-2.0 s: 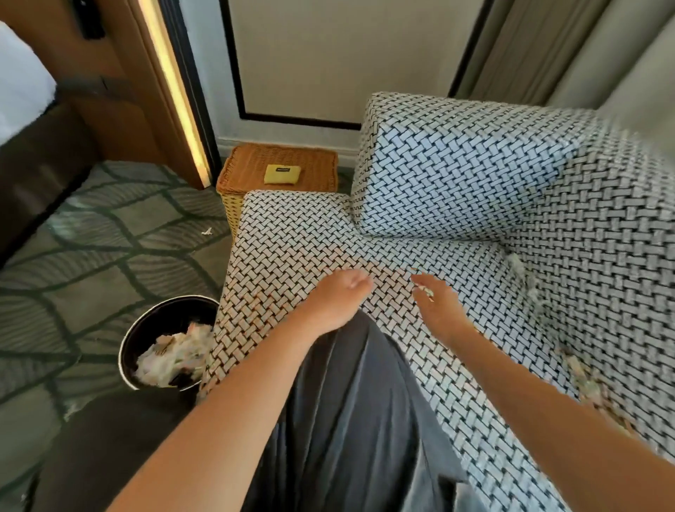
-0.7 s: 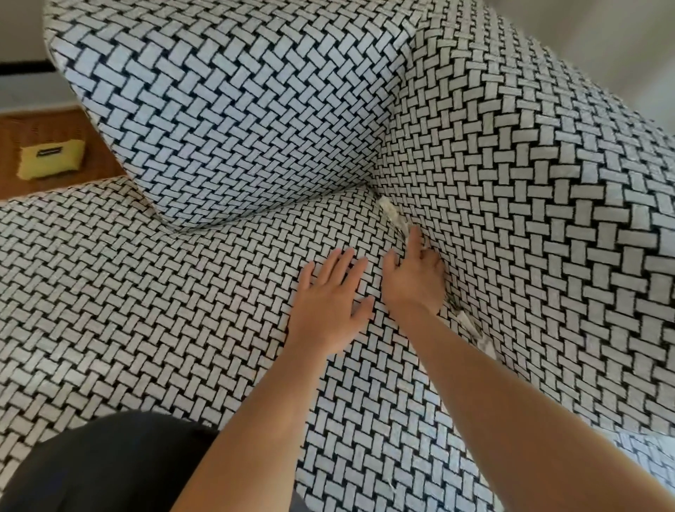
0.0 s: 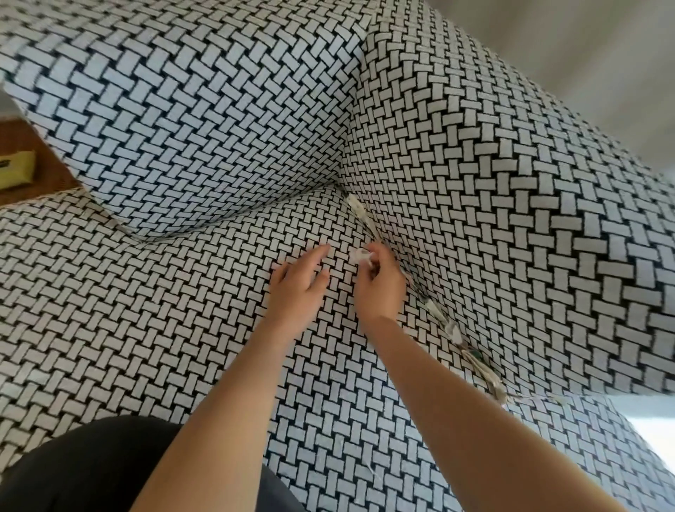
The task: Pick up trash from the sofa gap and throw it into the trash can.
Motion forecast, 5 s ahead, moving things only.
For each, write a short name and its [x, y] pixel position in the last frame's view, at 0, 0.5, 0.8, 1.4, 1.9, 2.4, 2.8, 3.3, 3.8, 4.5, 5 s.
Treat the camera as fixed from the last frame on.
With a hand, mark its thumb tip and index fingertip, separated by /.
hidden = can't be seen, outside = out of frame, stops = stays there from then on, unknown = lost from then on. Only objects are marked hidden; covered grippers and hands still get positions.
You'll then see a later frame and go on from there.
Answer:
small white paper scrap: [361, 257] [340, 326] [345, 333] [345, 333] [345, 331] [341, 329] [294, 328] [11, 395] outside outside outside
flat white paper piece: hidden hidden hidden hidden hidden [400, 262] [367, 265] [99, 320] outside outside hidden
left hand: [325, 268]/[329, 244] [335, 312]/[350, 322] [339, 320]/[351, 326] [342, 320]/[354, 330] [342, 319]/[352, 329] [338, 318]/[347, 325] [287, 315]/[298, 320] [6, 384]/[37, 378] outside outside outside
right hand: [364, 260]/[361, 248] [342, 322]/[330, 319] [404, 317]/[399, 305] [391, 274]/[397, 273] [401, 273]/[401, 281] [403, 266]/[397, 274] [376, 264]/[378, 264] [109, 302]/[129, 318] outside outside outside

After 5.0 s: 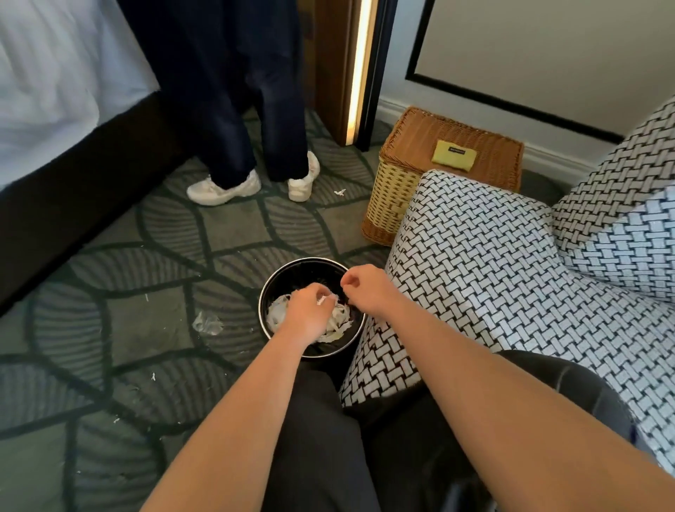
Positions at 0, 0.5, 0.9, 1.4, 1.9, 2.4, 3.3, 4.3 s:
left hand: [331, 293]/[330, 291] [445, 276]/[435, 282] [669, 361]/[630, 347] outside outside outside outside outside
right hand: [347, 283]/[340, 286] [493, 297]/[481, 291] [664, 392]/[655, 368] outside outside outside outside outside

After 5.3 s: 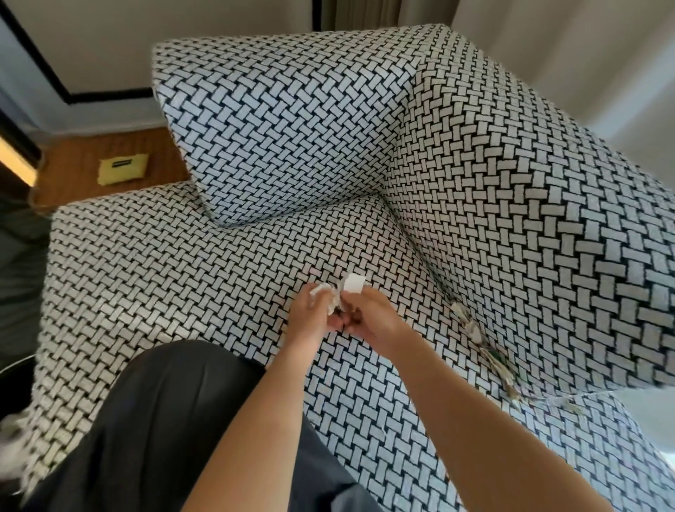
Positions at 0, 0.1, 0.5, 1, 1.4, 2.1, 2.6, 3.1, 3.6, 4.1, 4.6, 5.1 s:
crumpled white tissue: [344, 288] [343, 288] [329, 287] [341, 257] [346, 244] [346, 244] [347, 243] [346, 243] [346, 249] [274, 277] [78, 330] outside
tiny paper scrap: hidden hidden hidden hidden hidden hidden hidden hidden hidden [332, 260] [118, 301] outside
left hand: [330, 287]/[335, 291] [331, 284]/[338, 291] [328, 283]/[331, 283] [340, 250]/[344, 250] [345, 237]/[347, 239] [345, 237]/[348, 239] [345, 237]/[349, 240] [345, 236]/[349, 241] [342, 240]/[344, 238] [266, 270]/[269, 265] [55, 324]/[61, 316] outside
right hand: [340, 294]/[334, 299] [335, 299]/[331, 306] [333, 299]/[331, 304] [404, 229]/[404, 236] [399, 225]/[398, 234] [400, 219]/[398, 216] [392, 215]/[392, 214] [394, 215]/[388, 220] [383, 223]/[384, 233] [313, 262]/[314, 275] [90, 315]/[108, 326] outside

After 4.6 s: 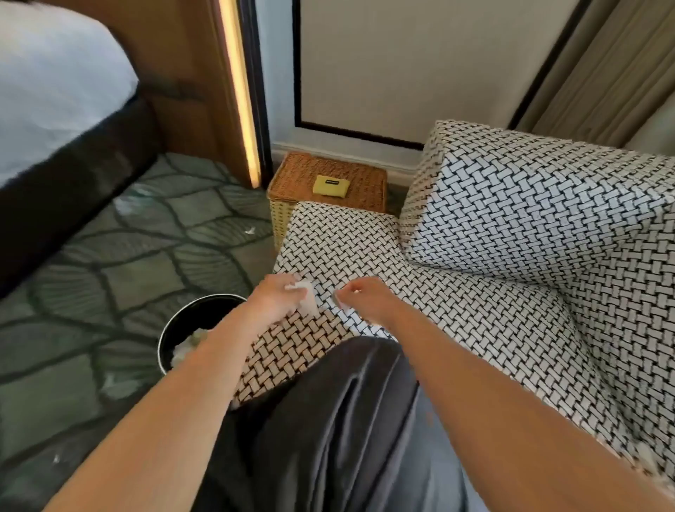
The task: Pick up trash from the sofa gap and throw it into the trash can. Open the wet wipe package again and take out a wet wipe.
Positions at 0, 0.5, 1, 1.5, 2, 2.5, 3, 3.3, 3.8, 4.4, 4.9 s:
crumpled white tissue: [305, 297] [197, 327] [212, 339] hidden hidden hidden hidden hidden hidden hidden hidden
tiny paper scrap: [354, 291] [215, 315] hidden hidden hidden hidden hidden hidden hidden hidden hidden
yellow wet wipe pouch: [331, 186] [331, 186] [331, 186] [331, 186] [331, 186] [330, 187] [327, 184] [321, 180] [328, 214] [315, 317] [315, 318]
left hand: [303, 287]/[299, 282] [191, 323]/[192, 326] [198, 321]/[196, 318] [243, 249]/[249, 254] [290, 195]/[296, 200] [316, 183]/[313, 180] [316, 178]/[312, 183] [312, 172]/[305, 166] [314, 193]/[305, 211] [307, 311]/[311, 319] [301, 311]/[307, 313]
right hand: [335, 293]/[339, 306] [212, 309]/[216, 322] [225, 303]/[225, 313] [261, 215]/[265, 225] [320, 188]/[318, 196] [340, 190]/[344, 194] [339, 185]/[334, 183] [335, 181]/[332, 178] [340, 215]/[338, 211] [303, 282]/[301, 292] [292, 297]/[292, 305]

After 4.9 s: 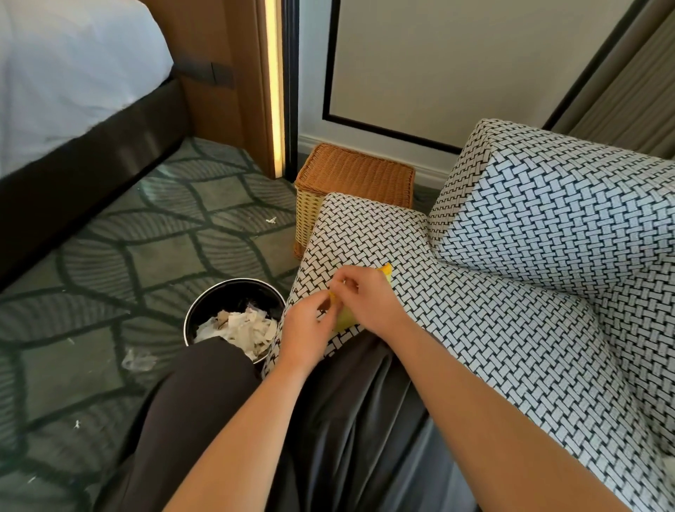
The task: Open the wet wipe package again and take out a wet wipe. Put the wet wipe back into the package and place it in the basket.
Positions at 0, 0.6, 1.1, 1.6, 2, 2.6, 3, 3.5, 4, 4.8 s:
yellow wet wipe pouch: [351, 306] [354, 303] [364, 297] [358, 302] [358, 303] [365, 292] [382, 297] [376, 301] [378, 291] [383, 278]
left hand: [340, 298]/[345, 301] [333, 293]/[336, 297] [343, 296]/[349, 289] [346, 298]/[351, 295] [348, 302]/[355, 298] [353, 285]/[353, 279] [386, 260]/[381, 268] [381, 262]/[381, 278] [360, 254]/[359, 267] [367, 281]/[366, 282]
right hand: [334, 283]/[333, 292] [374, 261]/[382, 277] [393, 251]/[392, 267] [356, 274]/[353, 266] [357, 277]/[350, 262] [402, 271]/[391, 272] [390, 278]/[384, 273] [387, 276]/[385, 273] [400, 275]/[391, 279] [392, 285]/[396, 281]

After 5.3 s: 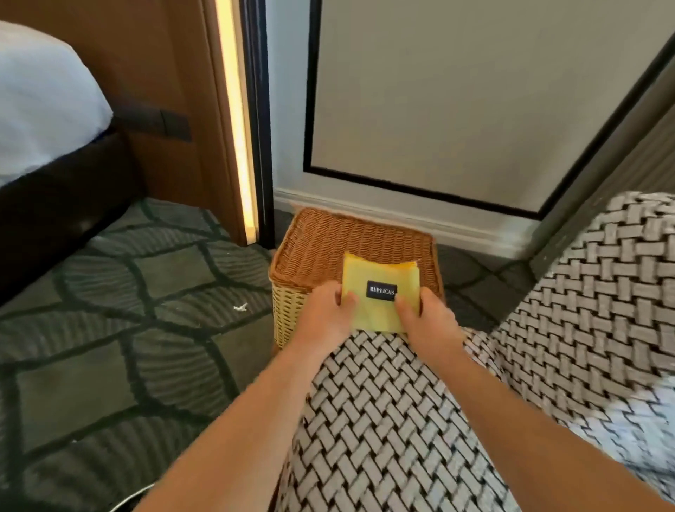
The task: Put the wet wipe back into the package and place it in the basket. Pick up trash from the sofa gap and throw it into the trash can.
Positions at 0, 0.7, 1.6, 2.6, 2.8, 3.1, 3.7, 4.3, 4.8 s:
yellow wet wipe pouch: [381, 293] [355, 264] [355, 269] [355, 269] [355, 269] hidden hidden hidden hidden
left hand: [352, 289]/[351, 306] [351, 267]/[337, 256] outside/[398, 479] unknown
right hand: [398, 293]/[406, 303] [370, 278]/[367, 270] outside/[516, 463] unknown

